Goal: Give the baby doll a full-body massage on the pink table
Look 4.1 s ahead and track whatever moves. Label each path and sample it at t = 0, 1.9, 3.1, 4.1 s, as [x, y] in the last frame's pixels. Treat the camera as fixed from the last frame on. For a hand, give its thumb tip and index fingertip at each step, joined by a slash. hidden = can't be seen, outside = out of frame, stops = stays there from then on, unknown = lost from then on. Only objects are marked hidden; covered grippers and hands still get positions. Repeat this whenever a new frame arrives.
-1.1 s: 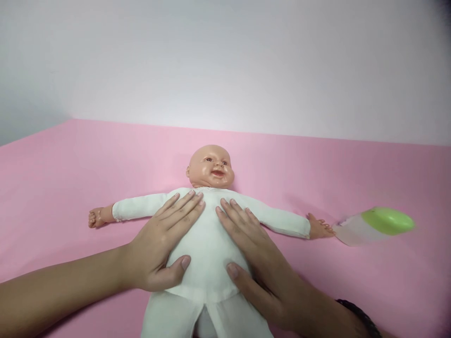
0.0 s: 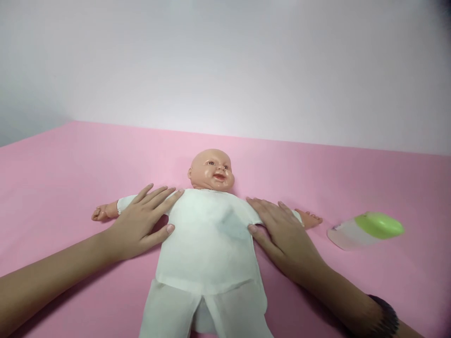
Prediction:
left hand: [173, 224]/[184, 192] [153, 211]/[148, 181] [144, 183]/[147, 179] [150, 183]/[152, 187]
right hand: [250, 225]/[246, 201] [268, 247]/[277, 214] [288, 204]/[292, 194] [288, 198]/[282, 200]

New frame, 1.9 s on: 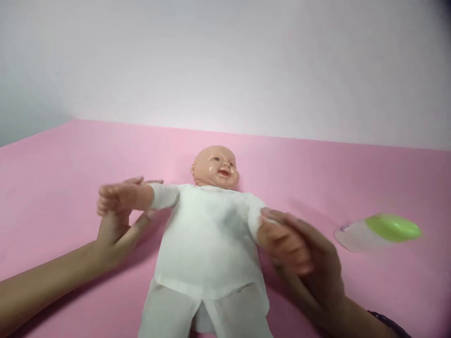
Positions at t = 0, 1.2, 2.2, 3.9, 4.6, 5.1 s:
left hand: [152, 210]/[146, 179] [143, 182]/[147, 177] [149, 182]/[152, 185] [162, 210]/[160, 197] [147, 178]/[131, 169] unknown
right hand: [272, 249]/[281, 215] [293, 204]/[298, 193] [294, 197]/[287, 199] [251, 245]/[237, 247] [298, 196]/[301, 187] [257, 240]/[257, 229]

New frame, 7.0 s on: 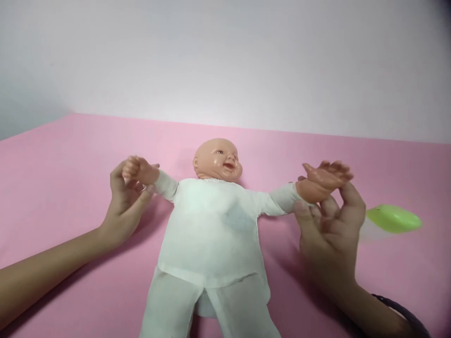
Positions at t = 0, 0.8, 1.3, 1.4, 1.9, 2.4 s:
left hand: [153, 190]/[138, 165] [173, 230]/[185, 232] [157, 194]/[147, 166] [150, 179]/[136, 156] [147, 174]/[143, 176] [151, 185]/[137, 163]
right hand: [290, 201]/[320, 171] [258, 233]/[250, 221] unknown

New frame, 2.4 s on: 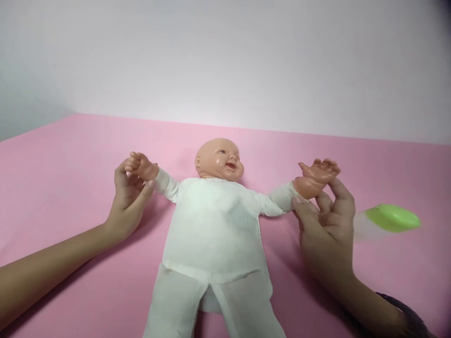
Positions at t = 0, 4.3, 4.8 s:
left hand: [154, 184]/[141, 163] [132, 170]/[135, 175] [131, 169]/[135, 175]
right hand: [292, 197]/[318, 170] [313, 198]/[318, 195] unknown

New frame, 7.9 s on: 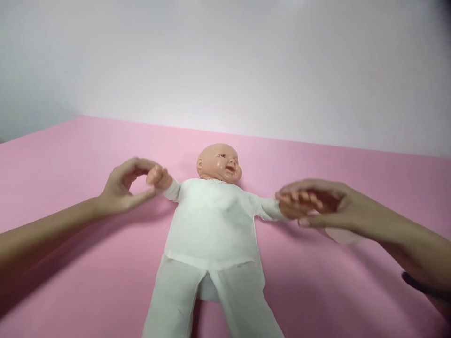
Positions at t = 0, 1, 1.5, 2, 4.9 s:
baby doll in white outfit: [214, 234] [213, 233] [213, 233] [212, 232] outside
left hand: [160, 190]/[161, 177] [184, 165]/[175, 170] [161, 193]/[169, 185] [158, 218]/[162, 218] outside
right hand: [295, 216]/[283, 193] [253, 174]/[251, 180] [287, 214]/[275, 192] [283, 249]/[266, 232] unknown

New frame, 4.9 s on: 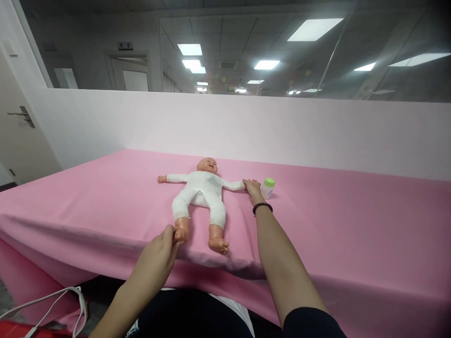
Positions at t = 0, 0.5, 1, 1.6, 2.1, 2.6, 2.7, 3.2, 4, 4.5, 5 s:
left hand: [178, 237]/[177, 243] [169, 218]/[163, 212] [172, 201]/[175, 195] [203, 176]/[204, 174] [165, 207]/[170, 204] [184, 174]/[187, 175] [199, 172]/[198, 172] [172, 185]/[175, 182] [198, 168]/[198, 170] [178, 187]/[180, 182] [169, 199]/[172, 196]

